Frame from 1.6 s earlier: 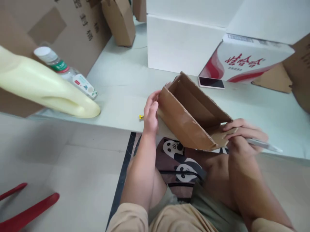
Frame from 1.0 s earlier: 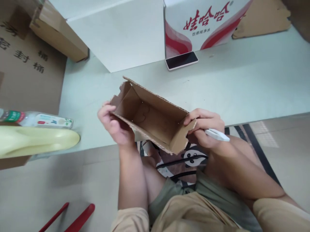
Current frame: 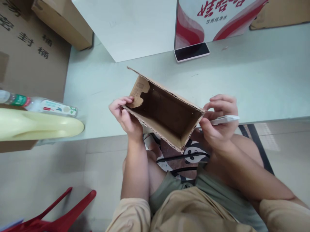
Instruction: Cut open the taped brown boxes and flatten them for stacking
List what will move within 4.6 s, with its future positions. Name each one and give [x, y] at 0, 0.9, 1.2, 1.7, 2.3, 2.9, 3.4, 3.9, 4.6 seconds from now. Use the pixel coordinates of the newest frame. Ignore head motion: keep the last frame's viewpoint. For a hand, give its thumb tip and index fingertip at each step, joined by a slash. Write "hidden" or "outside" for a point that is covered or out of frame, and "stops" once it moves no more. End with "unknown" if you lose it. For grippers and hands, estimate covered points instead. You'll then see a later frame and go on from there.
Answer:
brown cardboard box: [162, 111] [174, 97] [174, 98] [171, 104] [172, 105] [162, 99] [171, 75] [169, 90] [176, 91]
white utility knife: [224, 120] [224, 103] [217, 101] [212, 107] [219, 107] [198, 111] [218, 119] [209, 120] [253, 98]
left hand: [123, 110]/[123, 106] [135, 108]/[132, 105] [137, 108]/[134, 105] [147, 104]/[140, 88] [145, 103]/[148, 91] [124, 103]/[124, 91] [151, 100]/[159, 110] [154, 105]/[146, 94] [168, 115]/[170, 98]
right hand: [197, 119]/[206, 105] [206, 104]/[206, 87] [198, 105]/[211, 86] [201, 110]/[197, 100] [207, 108]/[207, 96] [193, 111]/[187, 101] [200, 116]/[197, 102] [197, 118]/[190, 111] [265, 85]/[239, 91]

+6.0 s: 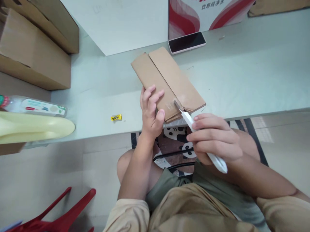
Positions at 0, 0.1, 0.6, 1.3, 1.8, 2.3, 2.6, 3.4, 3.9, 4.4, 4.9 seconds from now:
brown cardboard box: [169, 84] [168, 84] [168, 84] [170, 84] [169, 82] [168, 83] [164, 84] [161, 88] [165, 86] [159, 86] [167, 83]
white utility knife: [201, 135] [197, 134] [194, 134] [193, 136] [193, 130] [197, 138] [203, 152] [209, 103] [212, 100] [206, 99] [203, 109]
left hand: [161, 112]/[163, 93] [162, 112]/[163, 93] [162, 113]/[165, 95] [161, 112]/[162, 96] [160, 112]/[162, 96] [158, 112]/[159, 96] [154, 114]/[155, 98] [141, 113]/[141, 101] [134, 102]/[137, 98] [125, 105]/[127, 101] [125, 105]/[132, 95]
right hand: [191, 142]/[197, 151] [192, 147]/[193, 153] [186, 137]/[185, 149] [186, 144]/[184, 154] [187, 136]/[186, 148] [189, 144]/[186, 153] [202, 170]/[198, 173] [201, 100]/[198, 97] [206, 97]/[203, 94] [207, 102]/[198, 95] [190, 110]/[190, 104]

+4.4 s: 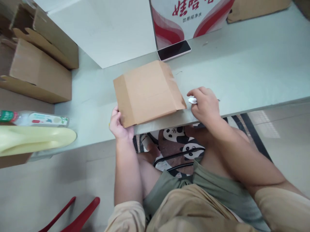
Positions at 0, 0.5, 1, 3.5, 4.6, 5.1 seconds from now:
brown cardboard box: [149, 93] [155, 90] [155, 87] [137, 83] [174, 71] [306, 38]
white utility knife: [195, 101] [190, 110] [194, 105] [216, 94] [241, 91] outside
left hand: [119, 112]/[121, 108] [117, 112]/[125, 103] [125, 106]/[126, 109] [123, 106]/[120, 101] [123, 111]/[119, 103] [116, 109]/[122, 108]
right hand: [196, 104]/[187, 98] [178, 112]/[178, 106] [179, 103]/[191, 100] [207, 87]/[201, 86] [213, 92]/[216, 83] outside

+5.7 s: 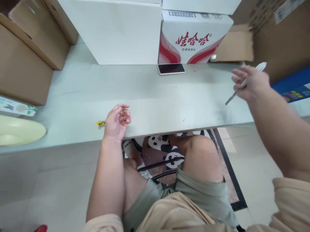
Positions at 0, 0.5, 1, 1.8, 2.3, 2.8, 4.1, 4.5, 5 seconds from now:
white utility knife: [246, 82] [222, 95] [111, 92] [20, 67] [155, 52] hidden [185, 110] [182, 113] [187, 114]
brown cardboard box: [22, 68] [22, 68] [22, 68] [36, 65] [136, 66] [162, 98] [149, 105] [151, 108] [152, 108]
left hand: [121, 106]/[127, 107] [106, 110]/[112, 110] [56, 126]/[62, 134] [57, 125]/[58, 132] [56, 122]/[60, 131] [83, 106]/[93, 101] [111, 110]/[104, 106] [120, 106]/[112, 92] [125, 103]/[126, 95]
right hand: [241, 72]/[242, 70] [208, 95]/[207, 85] [107, 99]/[97, 95] [32, 70]/[23, 66] [150, 61]/[137, 57] [185, 99]/[174, 92] [175, 103]/[172, 99] [172, 109]/[168, 105] [177, 108]/[169, 109]

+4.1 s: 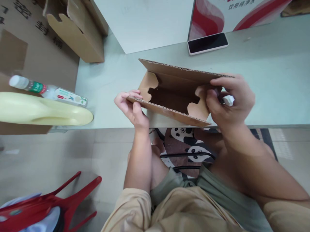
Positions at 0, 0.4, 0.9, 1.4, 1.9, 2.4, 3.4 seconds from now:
white utility knife: [227, 101] [221, 105] [229, 106] [229, 100] [208, 109] [200, 114] [193, 120]
brown cardboard box: [173, 93] [175, 98] [177, 97] [165, 94] [158, 73] [173, 69] [168, 81]
left hand: [134, 102]/[128, 97] [143, 96]/[136, 81] [148, 93]/[150, 83] [129, 93]/[130, 86] [120, 94]/[122, 90] [143, 92]/[147, 99] [159, 105]/[165, 90]
right hand: [211, 91]/[207, 85] [205, 99]/[201, 94] [213, 98]/[200, 99] [218, 92]/[210, 86] [197, 105]/[193, 83] [187, 111]/[180, 91] [183, 115]/[173, 107]

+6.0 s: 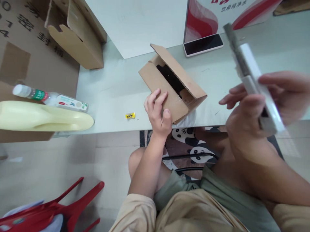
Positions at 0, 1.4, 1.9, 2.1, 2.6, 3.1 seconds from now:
white utility knife: hidden [205, 87] [207, 86] [208, 85] [211, 85] [212, 86]
brown cardboard box: [172, 84] [165, 80] [168, 80] stops
left hand: [167, 110]/[167, 94] [143, 97]/[141, 98] [143, 97]/[140, 99] [144, 98]/[141, 98] [142, 96]/[142, 96] [136, 98]/[130, 91]

